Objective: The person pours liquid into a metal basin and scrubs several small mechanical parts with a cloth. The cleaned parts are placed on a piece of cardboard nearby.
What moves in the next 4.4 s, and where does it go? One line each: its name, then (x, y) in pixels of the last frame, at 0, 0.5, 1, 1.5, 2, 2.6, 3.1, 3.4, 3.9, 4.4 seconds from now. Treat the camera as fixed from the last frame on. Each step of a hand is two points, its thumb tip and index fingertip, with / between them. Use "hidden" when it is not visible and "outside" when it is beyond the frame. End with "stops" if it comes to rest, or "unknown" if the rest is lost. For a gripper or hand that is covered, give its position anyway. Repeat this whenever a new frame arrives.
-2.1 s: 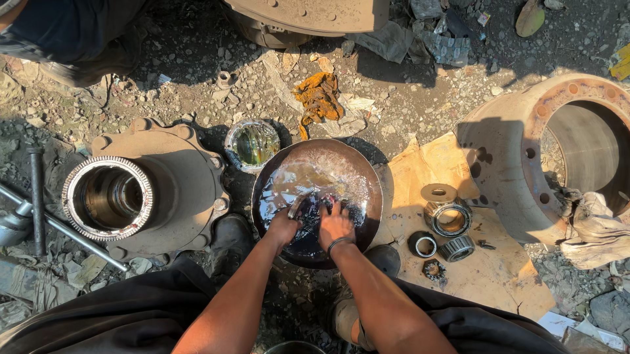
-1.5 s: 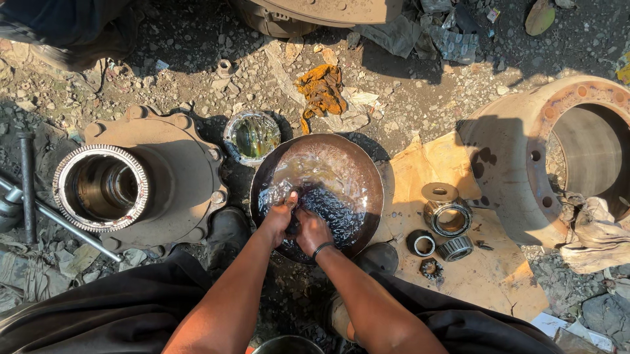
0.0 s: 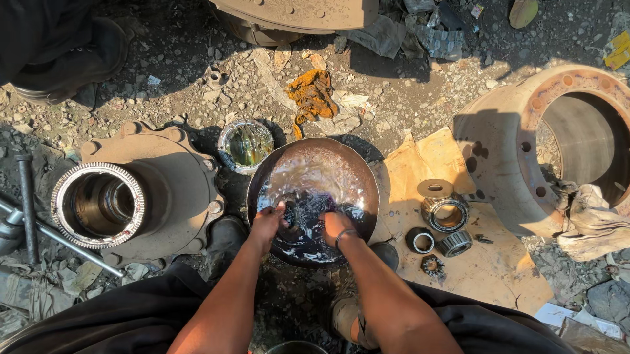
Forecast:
thick steel ring: (288, 224) (291, 213) (291, 214) (293, 209) (294, 204) (298, 204) (302, 207) (300, 209) (298, 211) (303, 216)
dark red cloth: (321, 216) (316, 216) (294, 201) (294, 183) (320, 206) (322, 195) (329, 200) (321, 218) (322, 211) (323, 204)
left hand: (283, 203)/(284, 215) (278, 196)/(290, 203) (292, 198)/(295, 199) (286, 193)/(292, 202) (293, 218)/(295, 204) (295, 215)/(290, 202) (297, 216)/(289, 206) (295, 217)/(283, 204) (294, 216)/(297, 206) (305, 215)/(309, 204)
right hand: (328, 232)/(324, 213) (321, 223)/(318, 208) (300, 208)/(299, 200) (299, 212)/(295, 191) (334, 212)/(331, 190) (327, 223)/(319, 206) (329, 203)/(334, 191) (320, 225)/(317, 213) (308, 216)/(294, 195) (312, 211)/(310, 198)

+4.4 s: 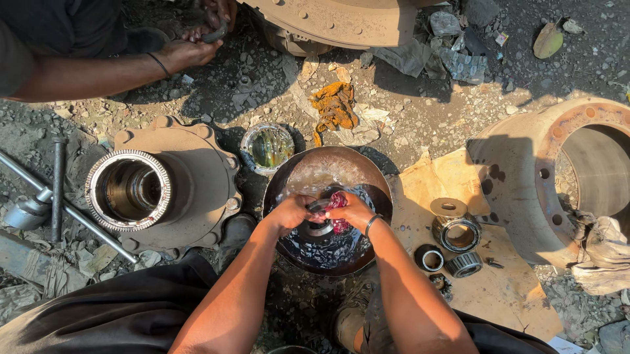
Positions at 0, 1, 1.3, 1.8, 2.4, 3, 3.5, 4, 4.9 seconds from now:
thick steel ring: (317, 218) (310, 201) (307, 210) (309, 212) (317, 220) (301, 223) (309, 218) (314, 207) (302, 204)
dark red cloth: (338, 208) (357, 208) (345, 218) (321, 215) (336, 213) (304, 211) (319, 203) (330, 206) hidden
left hand: (319, 218)/(324, 207) (308, 205)/(301, 197) (302, 198)/(300, 200) (305, 196)/(304, 201) (316, 200)/(315, 205) (295, 200)/(301, 205) (310, 206)/(310, 206) (308, 201)/(305, 202) (303, 210)/(299, 209)
right hand: (326, 214)/(325, 201) (354, 225)/(356, 201) (346, 224)/(343, 217) (325, 210)/(322, 206) (337, 219)/(339, 210) (306, 220)/(307, 208) (317, 209)/(318, 205) (333, 207)/(331, 200) (336, 223)/(344, 211)

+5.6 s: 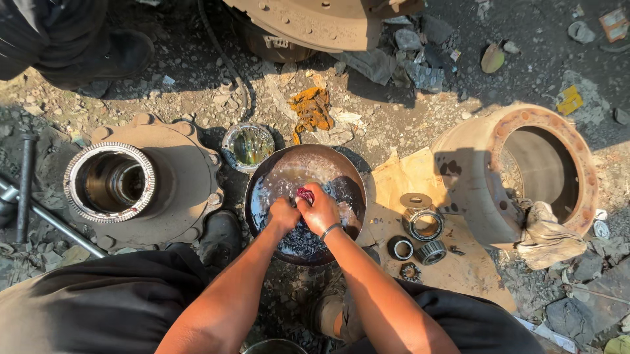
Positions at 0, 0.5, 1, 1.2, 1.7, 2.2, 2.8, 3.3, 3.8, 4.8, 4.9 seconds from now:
thick steel ring: (294, 204) (305, 204) (306, 207) (311, 210) (311, 216) (316, 213) (303, 188) (296, 202) (285, 197) (287, 232) (287, 228)
dark red cloth: (304, 196) (324, 201) (318, 199) (329, 197) (330, 200) (333, 190) (328, 200) (300, 221) (305, 228) (322, 224) (319, 225)
left hand: (300, 207)/(290, 204) (310, 208)/(309, 201) (314, 209)/(315, 206) (312, 216)/(314, 209) (313, 204)/(307, 201) (315, 193)/(310, 200) (279, 167)/(291, 177) (302, 183)/(302, 186) (278, 203)/(286, 191) (292, 230)/(293, 231) (293, 231)/(296, 235)
right hand: (300, 198)/(306, 188) (322, 187)/(335, 178) (327, 208)/(325, 185) (319, 210)/(324, 191) (319, 213)/(319, 198) (321, 205)/(319, 186) (317, 198)/(316, 188) (299, 234)/(305, 214) (309, 235)/(306, 220) (325, 233)/(322, 226) (325, 230)/(322, 218)

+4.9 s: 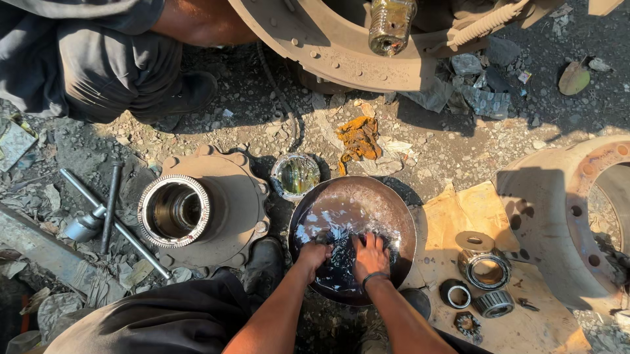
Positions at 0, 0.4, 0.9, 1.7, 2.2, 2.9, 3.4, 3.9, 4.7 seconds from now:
thick steel ring: (323, 246) (323, 248) (322, 247) (321, 245) (316, 250) (337, 242) (319, 227) (317, 233) (315, 230)
dark red cloth: (355, 247) (342, 249) (325, 252) (343, 256) (344, 256) (353, 230) (337, 257) (342, 254) (350, 243)
left hand: (329, 249)/(332, 254) (331, 250)/(330, 255) (320, 230)/(330, 238) (324, 234)/(325, 240) (311, 227)/(320, 241) (331, 221)/(342, 231) (312, 213)/(320, 218) (313, 226)/(317, 223) (303, 230)/(314, 227)
right hand: (361, 253)/(359, 240) (359, 260)/(360, 243) (328, 249)/(323, 245) (348, 262)/(344, 254) (346, 262)/(340, 255) (357, 229)/(357, 224) (343, 254)/(343, 244) (346, 264)/(343, 257) (353, 258)/(347, 245)

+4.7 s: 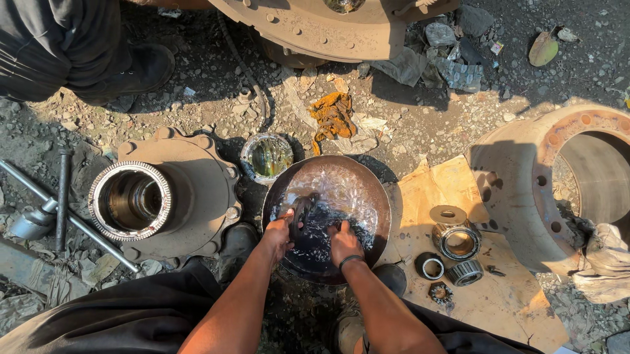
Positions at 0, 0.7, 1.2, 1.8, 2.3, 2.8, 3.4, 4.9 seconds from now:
thick steel ring: (298, 216) (299, 221) (305, 217) (313, 212) (322, 207) (324, 201) stops
dark red cloth: (334, 227) (300, 216) (301, 223) (345, 216) (348, 240) stops
left hand: (286, 216)/(297, 213) (303, 213)/(307, 212) (305, 206)/(311, 206) (311, 212)/(310, 210) (315, 205)/(314, 193) (323, 205)/(320, 200) (329, 204)/(323, 198) (318, 209)/(299, 196)
right hand: (337, 242)/(331, 229) (291, 204)/(295, 200) (292, 202)/(294, 208) (342, 211)/(352, 206) (337, 193)/(335, 187) (328, 206)/(338, 202) (336, 201)/(349, 195) (342, 206)/(348, 194)

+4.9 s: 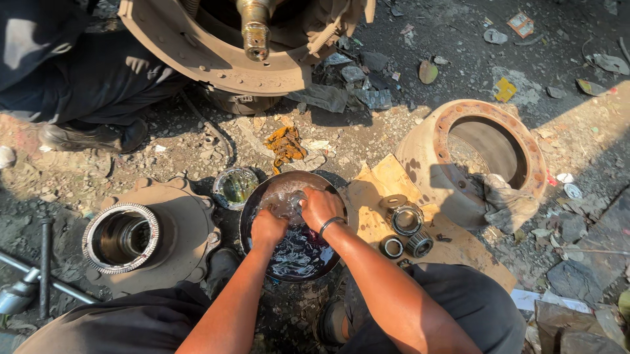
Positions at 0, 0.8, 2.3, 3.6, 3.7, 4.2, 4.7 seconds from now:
thick steel ring: (290, 207) (413, 167) (450, 277) stops
flat metal washer: (394, 202) (394, 202) (394, 202) (394, 202) (394, 202) (392, 196) (352, 188)
left hand: (285, 219)/(268, 214) (285, 229)/(277, 221) (266, 251)/(258, 245) (268, 256)/(261, 255) (269, 256)/(261, 253) (277, 247)/(270, 246) (289, 218)/(290, 216)
right hand: (301, 204)/(305, 195) (409, 160)/(412, 150) (441, 218)/(445, 209) (314, 217)/(318, 212) (321, 189)/(323, 186) (384, 208)/(386, 202) (356, 186)/(356, 183)

